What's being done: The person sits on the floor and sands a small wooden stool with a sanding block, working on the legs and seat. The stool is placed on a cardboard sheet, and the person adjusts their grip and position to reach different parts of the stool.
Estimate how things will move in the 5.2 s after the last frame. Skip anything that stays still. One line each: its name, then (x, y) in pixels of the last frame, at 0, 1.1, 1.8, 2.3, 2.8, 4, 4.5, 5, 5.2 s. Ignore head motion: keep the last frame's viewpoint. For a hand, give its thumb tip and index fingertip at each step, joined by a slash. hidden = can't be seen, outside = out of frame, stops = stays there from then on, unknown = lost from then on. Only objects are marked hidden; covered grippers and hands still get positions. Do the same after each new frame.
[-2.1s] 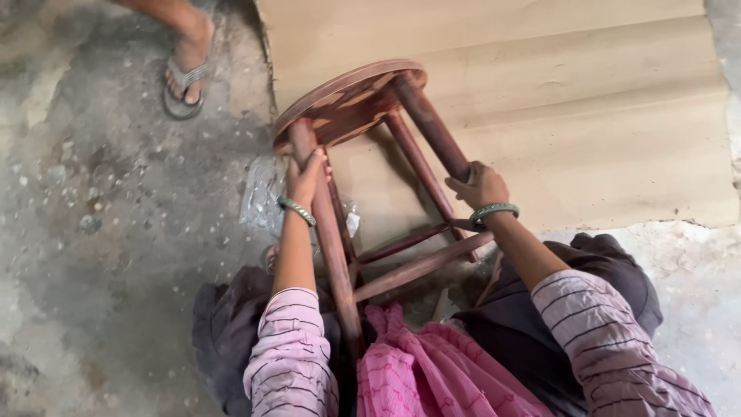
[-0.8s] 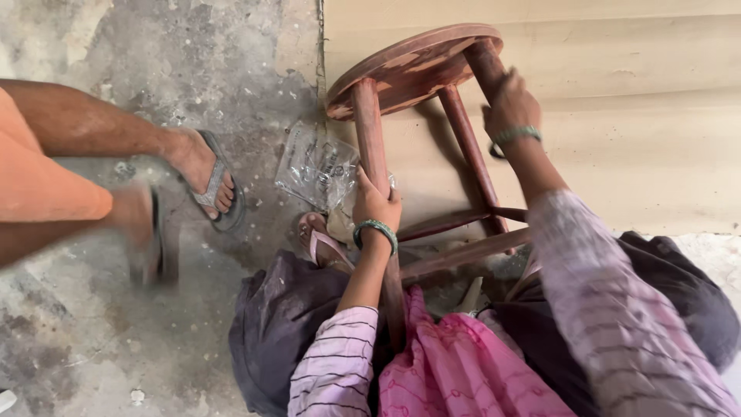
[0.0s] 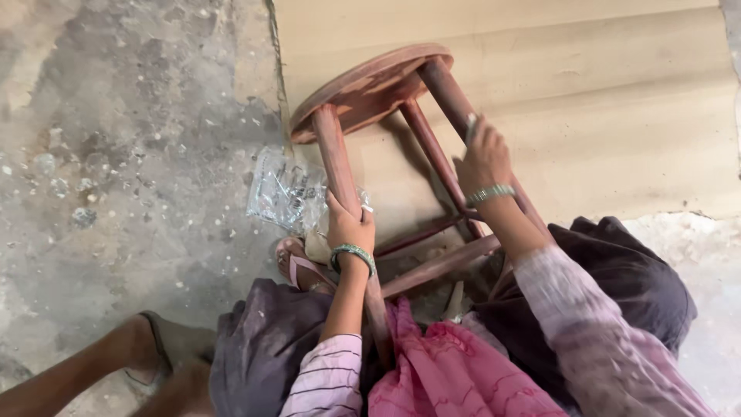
wooden stool: (405, 183) (404, 186) (403, 175) (407, 168) (418, 188) (423, 169) (412, 157) (431, 135) (430, 135)
piece of sandpaper: (472, 125) (456, 116) (475, 134) (489, 147) hidden hidden hidden (392, 190) (361, 213)
left hand: (366, 209)/(325, 187) (358, 212)/(319, 191) (365, 207)/(328, 185) (362, 196)/(339, 181) (366, 202)/(324, 178) (366, 225)/(359, 235) (360, 226)/(342, 225) (355, 223)/(369, 227) (361, 233)/(363, 219)
right hand: (450, 158)/(485, 109) (432, 139)/(459, 107) (449, 136)/(472, 101) (463, 154)/(477, 138) (475, 159)/(481, 152) (507, 172)/(527, 153) (514, 190)/(534, 153) (399, 208)/(392, 180) (363, 231)/(352, 199)

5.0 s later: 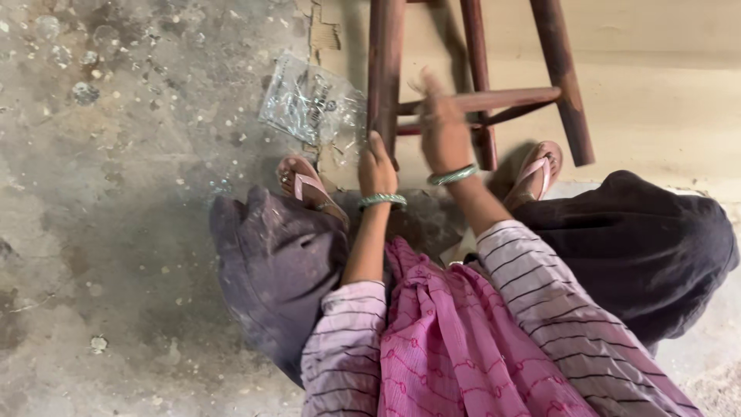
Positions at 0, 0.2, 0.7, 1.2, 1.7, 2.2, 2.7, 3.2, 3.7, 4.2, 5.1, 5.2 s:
wooden stool: (469, 56) (470, 51) (469, 58) (478, 74) (438, 22) (470, 55) (475, 83) (477, 87) (472, 89) (473, 87) (467, 83) (467, 80)
piece of sandpaper: (424, 93) (388, 110) (396, 132) (352, 142) (372, 96) (369, 135) (368, 128) (368, 123) (366, 133) (368, 105) (360, 158) (359, 143)
left hand: (374, 132)/(383, 147) (380, 140)/(381, 133) (388, 156)/(379, 133) (346, 143)/(344, 138) (386, 99)/(371, 109) (385, 124)/(358, 123) (380, 123)/(361, 125) (382, 126)/(347, 117) (378, 121)/(357, 110) (379, 115)/(352, 102) (378, 138)/(341, 128) (374, 138)/(343, 131)
right hand: (426, 114)/(426, 80) (385, 132)/(381, 92) (409, 161)/(408, 125) (452, 76)/(446, 72) (450, 56)/(457, 66) (450, 74)/(450, 83) (450, 84)/(451, 95) (451, 85)/(449, 93) (447, 85)/(449, 105) (447, 87)/(448, 108) (443, 95)/(445, 116) (443, 97)/(445, 117)

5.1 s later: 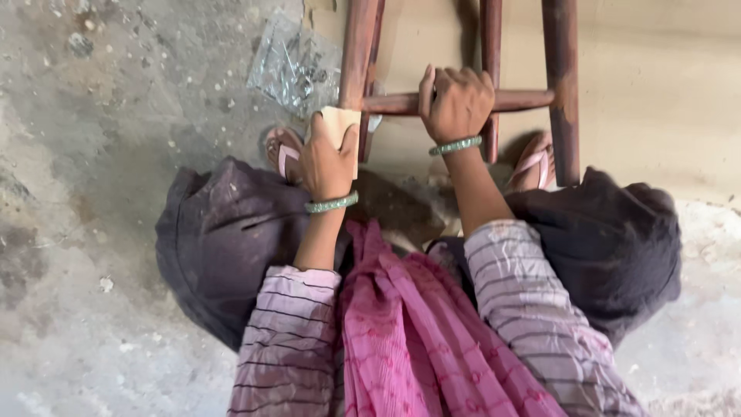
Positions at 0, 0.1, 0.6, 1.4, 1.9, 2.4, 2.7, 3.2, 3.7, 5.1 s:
wooden stool: (465, 52) (466, 49) (468, 55) (465, 31) (453, 14) (456, 13) (453, 21) (455, 21) (451, 14) (446, 13)
piece of sandpaper: (340, 130) (341, 113) (346, 100) (359, 16) (346, 84) outside (363, 2) outside outside outside
left hand: (361, 110)/(321, 95) (357, 109)/(325, 97) (361, 105)/(325, 92) (376, 28)/(341, 6) (370, 79)/(324, 46) outside (381, 17)/(350, 13) outside (378, 10)/outside outside
right hand: (434, 66)/(438, 90) (435, 68)/(438, 92) (437, 65)/(439, 87) (427, 71)/(433, 96) (425, 91)/(428, 107) (426, 91)/(430, 106) (423, 96)/(427, 107) (425, 97)/(428, 107) (413, 91)/(418, 111) (404, 90)/(408, 109)

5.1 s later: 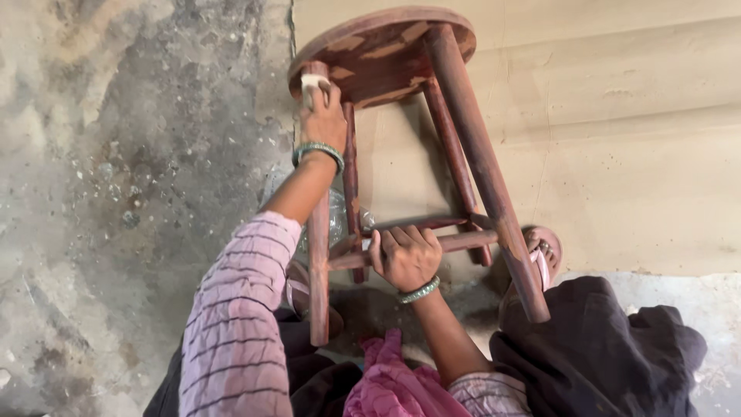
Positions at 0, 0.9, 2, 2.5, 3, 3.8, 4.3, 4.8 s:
wooden stool: (399, 164) (403, 167) (409, 159) (424, 171) (435, 171) (435, 183) stops
piece of sandpaper: (314, 88) hidden hidden (334, 225) (370, 292) (348, 273) (348, 263) (350, 261)
left hand: (339, 106)/(330, 82) (346, 106)/(339, 106) (353, 177)/(324, 176) (363, 242)/(321, 218) (372, 282)/(353, 264) (378, 281)/(332, 261) (372, 257)/(366, 273) (373, 254)/(356, 264)
right hand: (377, 230)/(386, 243) (385, 234)/(394, 247) (393, 230)/(399, 234) (401, 205)/(411, 217) (409, 190)/(423, 205) (408, 197)/(422, 210) stops

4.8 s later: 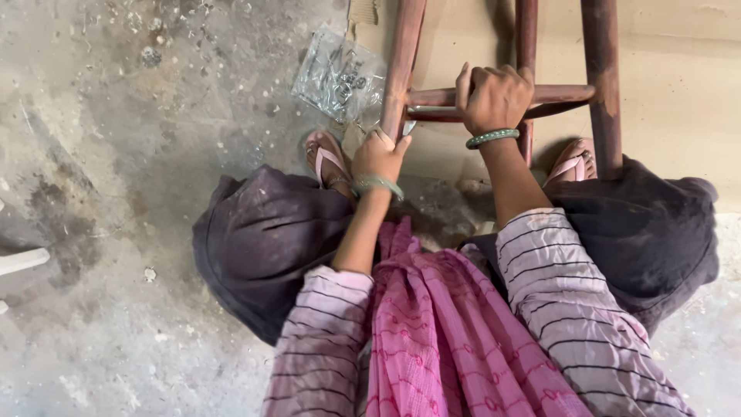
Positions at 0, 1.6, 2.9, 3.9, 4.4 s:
wooden stool: (504, 52) hidden (499, 87) (498, 74) (499, 74)
piece of sandpaper: (383, 139) hidden (387, 158) (380, 170) (387, 165)
left hand: (409, 135)/(388, 145) (410, 158)/(390, 162) (397, 135)/(400, 144) (397, 143)/(391, 157) (406, 142)/(400, 151)

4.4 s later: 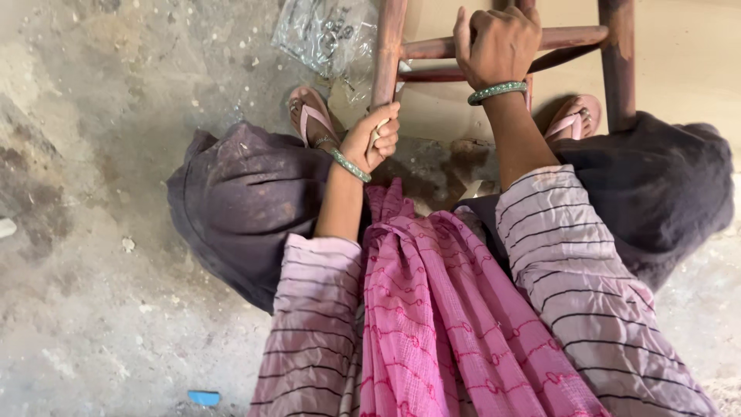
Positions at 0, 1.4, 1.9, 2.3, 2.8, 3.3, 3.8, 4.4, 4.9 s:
wooden stool: (500, 32) outside (509, 11) (506, 12) outside outside (482, 1) outside outside
piece of sandpaper: (377, 133) (475, 74) (455, 75) (443, 75) (435, 81) (464, 66) (503, 66) (519, 67) (528, 67)
left hand: (398, 108)/(391, 119) (427, 104)/(405, 76) (419, 113)/(389, 73) (416, 114)/(387, 73) (409, 113)/(380, 76) (400, 111)/(372, 75) (396, 111)/(368, 74) (391, 111)/(364, 74) (386, 111)/(361, 76)
right hand: (472, 18)/(478, 38) (489, 105)/(469, 58) (432, 83)/(433, 59) (468, 84)/(456, 51) (457, 82)/(460, 56) (473, 92)/(471, 47) (484, 103)/(504, 62) (507, 76)/(550, 47) (506, 85)/(552, 57)

